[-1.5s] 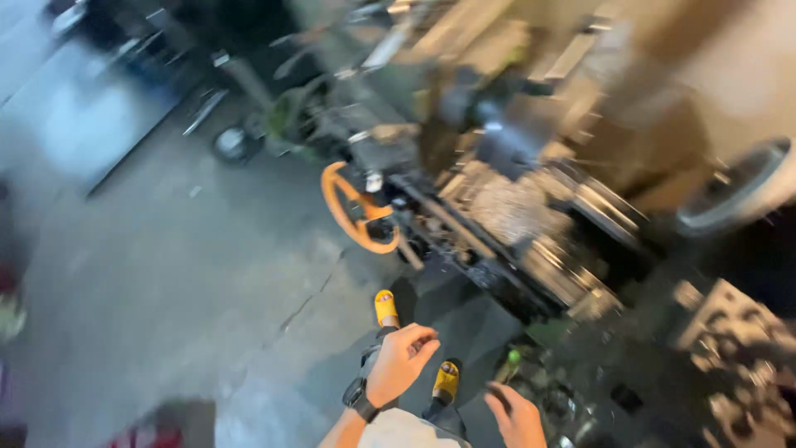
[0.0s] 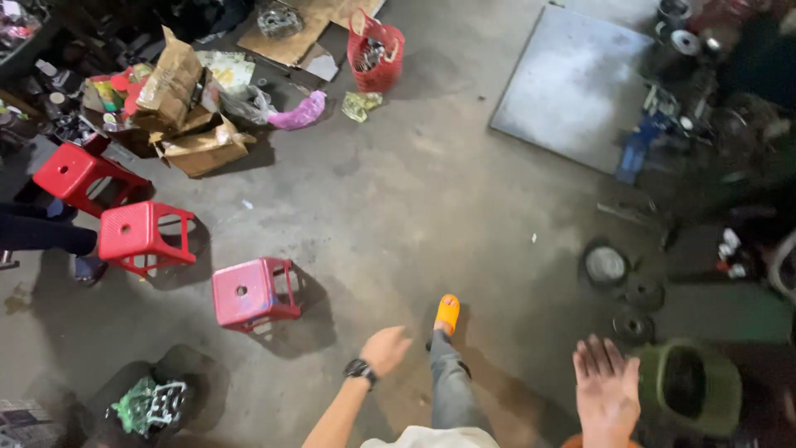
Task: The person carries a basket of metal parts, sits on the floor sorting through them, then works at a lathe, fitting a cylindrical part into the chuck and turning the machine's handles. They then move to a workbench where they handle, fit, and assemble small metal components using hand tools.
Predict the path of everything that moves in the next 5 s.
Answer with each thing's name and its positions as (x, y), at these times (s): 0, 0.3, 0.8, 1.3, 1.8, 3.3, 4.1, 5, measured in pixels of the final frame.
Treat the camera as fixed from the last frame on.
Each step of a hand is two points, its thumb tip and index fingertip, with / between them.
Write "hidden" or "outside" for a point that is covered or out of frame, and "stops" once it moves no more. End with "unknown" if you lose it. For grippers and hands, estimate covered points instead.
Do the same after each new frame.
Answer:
metal engine cylinder head: (368, 59) (368, 59) (368, 59) (368, 59) (368, 59) (392, 7) (410, 14) (417, 50)
left hand: (407, 341)/(402, 328) (346, 333)/(337, 349) (350, 197)/(354, 207) (357, 64)/(361, 70) (397, 49)/(387, 52) (399, 54)/(395, 46) (398, 50)/(393, 44) (371, 52)/(367, 53)
right hand: (640, 360)/(607, 341) (580, 262)/(566, 263) (451, 42)/(445, 50) (438, 20)/(435, 27) (440, 11)/(445, 14) (404, 9)/outside (422, 14)/(420, 6) (423, 53)/(422, 49)

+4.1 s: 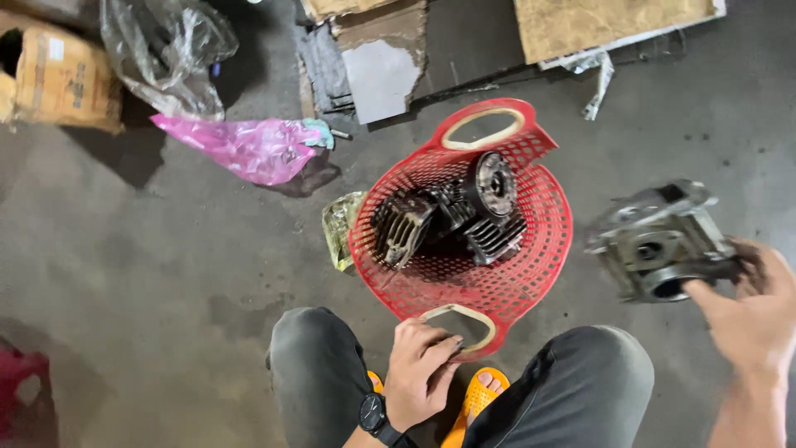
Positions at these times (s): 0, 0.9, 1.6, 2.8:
red plastic basket: (459, 230) (462, 225) (462, 225) (442, 244)
metal engine cylinder head: (659, 243) (589, 244) (586, 264) (505, 261)
left hand: (456, 359)/(454, 340) (391, 271)/(383, 251) (420, 235)/(383, 221) (426, 369)/(425, 351)
right hand: (691, 278)/(723, 243) (596, 258)/(608, 246) (593, 293)/(604, 276) (550, 280)/(557, 246)

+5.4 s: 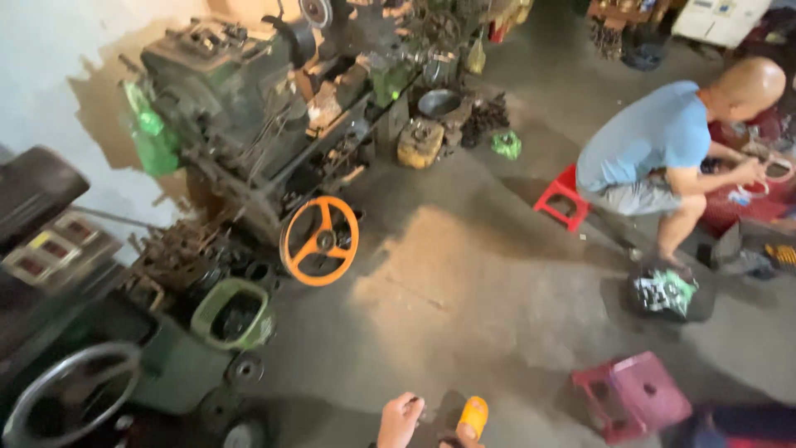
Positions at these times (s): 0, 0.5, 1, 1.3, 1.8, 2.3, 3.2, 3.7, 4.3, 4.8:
smooth steel rod: hidden hidden hidden hidden hidden hidden (327, 115) (358, 149) (368, 151) (366, 37)
left hand: (419, 398)/(420, 402) (400, 270)/(402, 272) (397, 133)/(399, 138) (385, 103)/(385, 107) (356, 79)/(357, 82) (354, 107)/(353, 109) (337, 110)/(330, 121) (375, 144)/(370, 152) (388, 149)/(379, 154) (369, 39)/(360, 44)

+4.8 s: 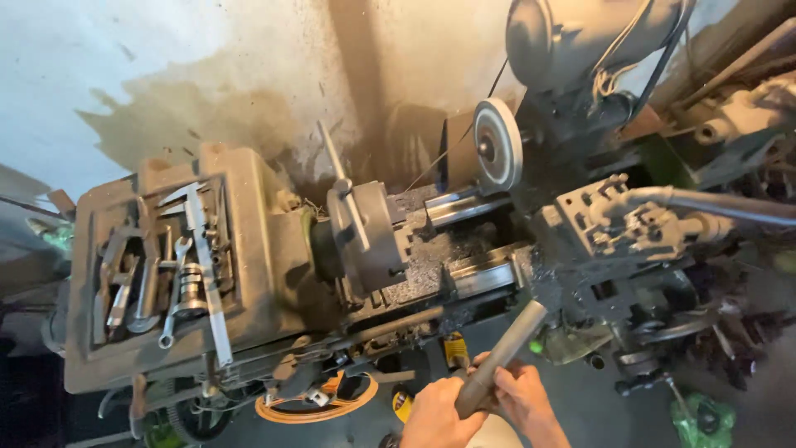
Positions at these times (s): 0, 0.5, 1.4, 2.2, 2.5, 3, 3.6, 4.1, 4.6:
smooth steel rod: (500, 358) (494, 283) (505, 271) (452, 344) outside outside outside outside outside
black rag: hidden hidden hidden hidden hidden (332, 361) outside outside (566, 389)
left hand: (480, 414)/(460, 393) (331, 136)/(325, 132) (381, 192)/(329, 148) (443, 427)/(409, 398) outside unknown
right hand: (497, 370)/(479, 359) (497, 281)/(485, 277) (504, 280)/(493, 269) (462, 360)/(452, 345) outside (332, 367)/(349, 358) outside outside (537, 391)/(542, 383)

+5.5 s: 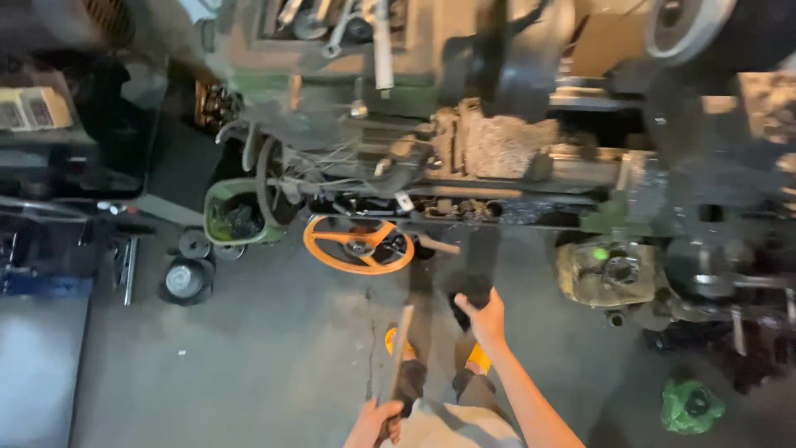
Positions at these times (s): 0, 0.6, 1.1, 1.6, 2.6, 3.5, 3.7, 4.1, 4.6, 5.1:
smooth steel rod: (397, 363) (421, 326) (443, 293) (575, 226) (663, 70) (587, 90) (572, 87) (576, 76) (589, 94) (582, 74)
black rag: (470, 299) (392, 233) hidden hidden hidden hidden hidden hidden hidden hidden
right hand: (456, 301)/(464, 288) (382, 239)/(397, 229) (524, 366)/(521, 362) (582, 231)/(566, 229) (679, 62)/(659, 67) (589, 86)/(578, 109) (580, 84)/(566, 113) (580, 68)/(553, 73) (569, 102)/(555, 119) (588, 70)/(578, 64)

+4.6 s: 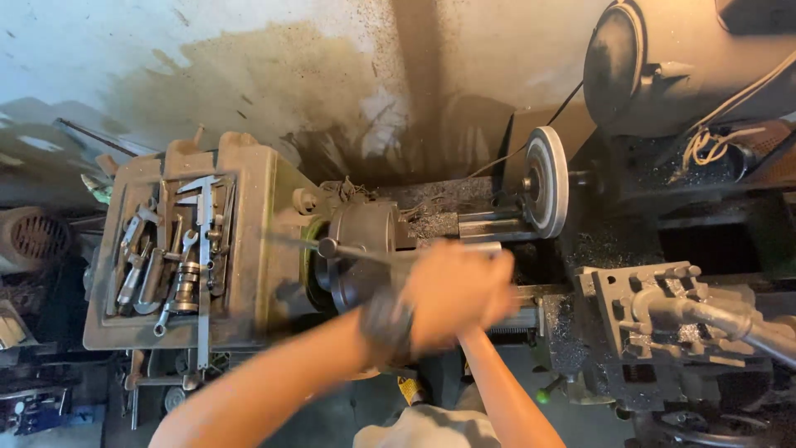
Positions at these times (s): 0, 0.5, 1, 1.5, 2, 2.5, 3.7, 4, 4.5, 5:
smooth steel rod: (479, 250) (453, 250) stops
T-handle chuck key: (330, 248) (334, 239) (333, 230) (335, 233) (341, 236) (483, 244) (541, 350) (540, 355) (563, 329) (514, 289)
left hand: (501, 295)/(477, 267) (323, 310)/(309, 282) (361, 301)/(377, 298) (299, 301)/(297, 291) (277, 274)/(281, 269) (346, 307)/(318, 286) (353, 284)/(332, 267) (357, 195)/(348, 207) (349, 281)/(333, 265) (347, 224)/(327, 207)
right hand: (457, 264)/(449, 280) (451, 254)/(450, 237) (447, 242)/(446, 244) (393, 226)/(381, 176) (352, 242)/(384, 217) (465, 295)/(460, 271) (520, 363)/(515, 359) (522, 360)/(512, 352) (540, 332)/(533, 319) (495, 294)/(499, 276)

